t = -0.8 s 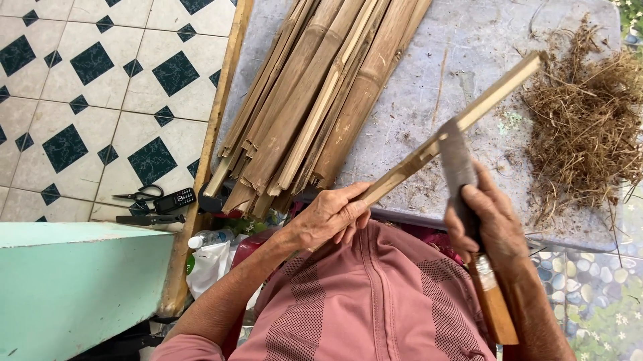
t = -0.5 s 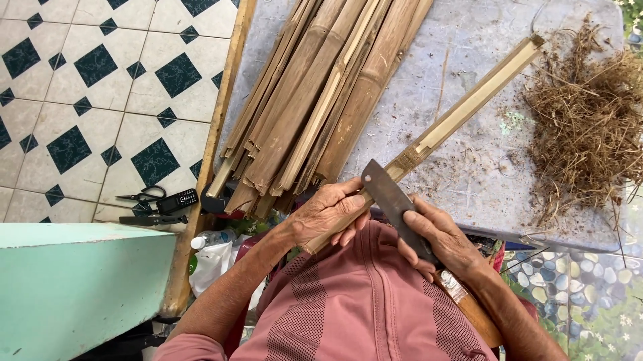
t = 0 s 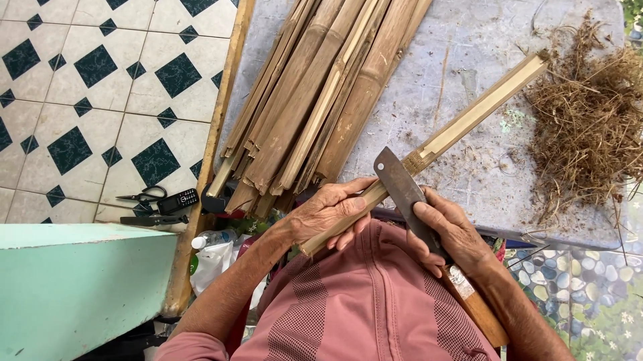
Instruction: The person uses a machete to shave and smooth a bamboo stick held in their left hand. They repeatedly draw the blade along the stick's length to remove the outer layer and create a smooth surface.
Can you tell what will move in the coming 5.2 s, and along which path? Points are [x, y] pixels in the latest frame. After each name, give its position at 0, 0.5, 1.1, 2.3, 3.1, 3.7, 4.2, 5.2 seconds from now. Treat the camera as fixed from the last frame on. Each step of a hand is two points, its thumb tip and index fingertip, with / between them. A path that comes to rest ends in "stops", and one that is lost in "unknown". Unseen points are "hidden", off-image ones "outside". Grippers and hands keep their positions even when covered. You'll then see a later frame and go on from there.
split bamboo stick: [423, 154] [419, 157] [417, 162] stops
machete with wooden handle: [440, 251] [457, 237] [437, 249] [436, 252] [433, 253] [446, 250] [438, 255] [459, 237]
right hand: [435, 201]/[421, 187] [429, 198]/[419, 191] [413, 204]/[398, 202] [442, 178]/[433, 197] [419, 197]/[408, 183] [421, 196]/[411, 179] [420, 194]/[415, 200] [448, 180]/[437, 169]

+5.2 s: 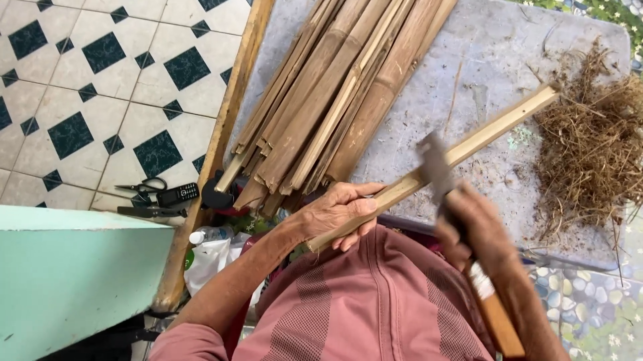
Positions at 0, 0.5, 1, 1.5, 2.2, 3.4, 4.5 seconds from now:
split bamboo stick: [431, 169] [427, 162] [419, 155] [433, 159] [424, 148] [445, 146] [449, 151]
machete with wooden handle: [469, 248] [480, 231] [468, 249] [457, 255] [463, 267] [465, 273] [465, 265]
left hand: [373, 205]/[392, 192] [372, 204]/[390, 192] [372, 199]/[387, 183] [376, 204]/[392, 189] [376, 201]/[390, 180] [387, 213]/[400, 190] [392, 220]/[406, 186]
right hand: [461, 191]/[449, 179] [461, 188]/[456, 198] [455, 203]/[462, 155] [436, 209]/[438, 160] [451, 211]/[445, 167] [444, 221]/[444, 165] [448, 216]/[447, 161]

